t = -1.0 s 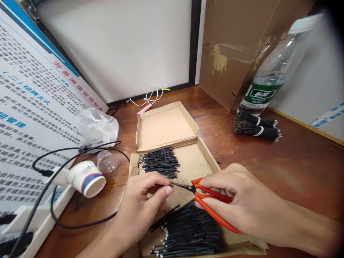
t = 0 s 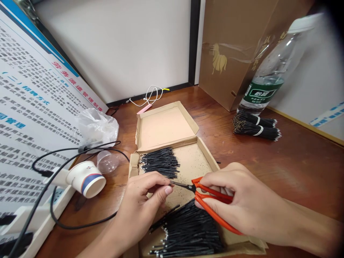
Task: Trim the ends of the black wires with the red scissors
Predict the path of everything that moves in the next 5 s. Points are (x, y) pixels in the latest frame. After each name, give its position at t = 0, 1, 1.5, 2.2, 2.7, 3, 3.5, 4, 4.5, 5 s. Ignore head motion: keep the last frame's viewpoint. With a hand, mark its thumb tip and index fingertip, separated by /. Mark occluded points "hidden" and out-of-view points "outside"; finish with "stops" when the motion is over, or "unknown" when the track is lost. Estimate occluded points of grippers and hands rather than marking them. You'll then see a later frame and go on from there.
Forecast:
red scissors: (205, 195) (205, 194) (206, 185) (212, 159) (233, 157) (232, 162) (226, 173) (213, 192) (214, 194) (214, 195)
left hand: (170, 185)/(173, 194) (170, 185)/(173, 194) (163, 185)/(171, 190) (164, 183)/(166, 188) (169, 193)/(169, 203) (174, 208)/(175, 215) (175, 194)/(175, 199) (175, 187)/(179, 198) (176, 187)/(180, 202) (175, 189)/(180, 202)
right hand: (200, 195)/(216, 209) (199, 192)/(217, 207) (197, 182)/(203, 192) (202, 158)/(209, 166) (230, 162)/(226, 160) (223, 165)/(226, 164) (216, 182)/(220, 176) (212, 192)/(228, 200) (212, 195)/(230, 203) (211, 194)/(227, 203)

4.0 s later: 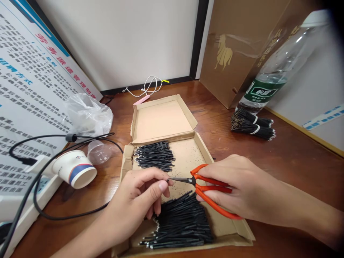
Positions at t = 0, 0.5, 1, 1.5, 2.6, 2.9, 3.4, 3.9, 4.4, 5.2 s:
red scissors: (206, 186) (207, 189) (207, 190) (207, 191) (208, 192) (207, 193) (207, 192) (207, 193) stops
left hand: (169, 181)/(172, 192) (169, 181)/(172, 196) (168, 183)/(173, 196) (170, 183)/(174, 196) (172, 186)/(175, 200) (174, 184)/(178, 197) (173, 185)/(178, 199) (171, 186)/(175, 200) stops
right hand: (205, 187)/(220, 195) (205, 189)/(223, 198) (204, 189)/(219, 198) (206, 189)/(223, 200) (205, 189)/(222, 201) (205, 190)/(221, 203) (204, 190)/(218, 202) (205, 191)/(224, 206) (205, 190)/(211, 201) (207, 193)/(209, 202)

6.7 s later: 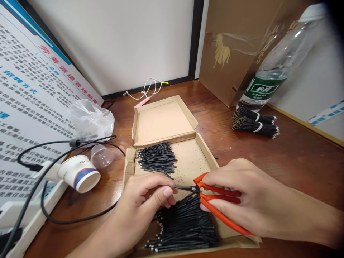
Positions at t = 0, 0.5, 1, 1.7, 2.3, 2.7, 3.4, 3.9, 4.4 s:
left hand: (174, 186)/(179, 200) (173, 187)/(179, 197) (172, 184)/(179, 194) (172, 186)/(173, 192) (174, 188)/(173, 193) (173, 190)/(174, 197) (172, 192)/(173, 194) stops
right hand: (204, 194)/(217, 207) (205, 193)/(220, 206) (203, 190)/(215, 201) (202, 198)/(212, 208) (205, 196)/(213, 211) (206, 200)/(217, 212) (208, 201)/(215, 213) (207, 196)/(211, 205) (206, 200)/(212, 209)

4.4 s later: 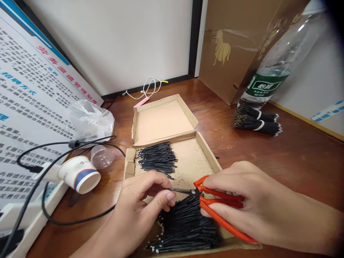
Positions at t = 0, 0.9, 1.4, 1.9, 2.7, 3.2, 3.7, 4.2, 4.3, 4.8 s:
red scissors: (210, 201) (210, 188) (210, 182) (210, 182) (210, 183) (211, 183) (212, 187) (210, 195) stops
short black wire: (170, 189) (166, 188) (165, 173) (160, 173) (160, 173) hidden hidden hidden hidden hidden
short black wire: hidden hidden hidden hidden (180, 199) (173, 189) (167, 180) (169, 185) stops
left hand: (173, 191)/(171, 194) (163, 186)/(167, 194) (163, 182)/(170, 188) (171, 201)/(174, 211) (169, 199)/(170, 209) (173, 197)/(177, 187) (168, 182)/(177, 189) (170, 186)/(174, 202) (170, 186)/(174, 204) (172, 187)/(177, 203)

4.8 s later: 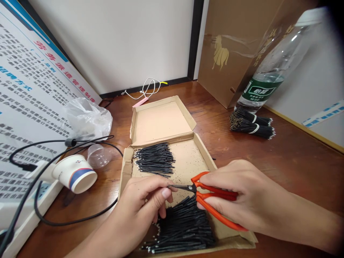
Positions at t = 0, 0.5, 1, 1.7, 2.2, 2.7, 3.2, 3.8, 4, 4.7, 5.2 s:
red scissors: (206, 195) (207, 196) (207, 196) (207, 195) (208, 199) (207, 198) (208, 198) (208, 198) (207, 200) (207, 191) (209, 180)
short black wire: (168, 186) (168, 187) (169, 189) (169, 188) (169, 189) (168, 187) (168, 187) (169, 188) (167, 189) (170, 188) (161, 180)
left hand: (170, 187)/(174, 203) (171, 187)/(174, 201) (170, 188)/(173, 206) (170, 187)/(174, 202) (169, 188)/(173, 201) (171, 188)/(176, 200) (170, 189)/(175, 198) (171, 191)/(174, 199) (172, 191)/(174, 200) (169, 189)/(175, 196) (158, 178)/(164, 181)
right hand: (203, 193)/(221, 208) (203, 194)/(219, 205) (206, 193)/(217, 207) (205, 193)/(219, 206) (204, 196)/(216, 210) (201, 196)/(214, 208) (201, 196)/(213, 206) (202, 196)/(217, 209) (203, 199)/(214, 211) (201, 189)/(206, 196) (204, 177)/(210, 189)

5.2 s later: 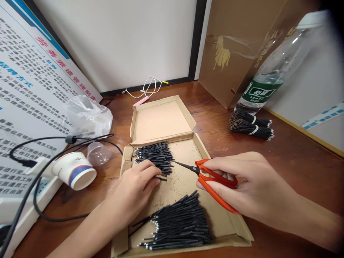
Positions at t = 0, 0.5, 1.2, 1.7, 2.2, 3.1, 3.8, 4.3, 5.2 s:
red scissors: (207, 179) (207, 179) (206, 179) (206, 179) (207, 184) (207, 182) (205, 194) (203, 196) (203, 197)
short black wire: (160, 178) (154, 158) (156, 165) hidden hidden hidden hidden hidden hidden
short black wire: hidden hidden hidden (163, 192) (161, 183) (159, 183) (163, 187) (165, 187) (166, 186)
left hand: (157, 176)/(162, 179) (157, 179)/(167, 183) (159, 205)/(161, 214) (158, 189)/(162, 199) (160, 179)/(160, 188) (156, 182)/(162, 189) (166, 187)/(165, 194) (171, 188)/(167, 192) (172, 187)/(169, 192)
right hand: (203, 176)/(208, 187) (203, 176)/(212, 190) (203, 176)/(206, 185) (201, 176)/(203, 183) (202, 180)/(199, 181) (203, 179)/(200, 182) (203, 192)/(208, 201) (201, 193)/(206, 203) (199, 194)/(210, 206)

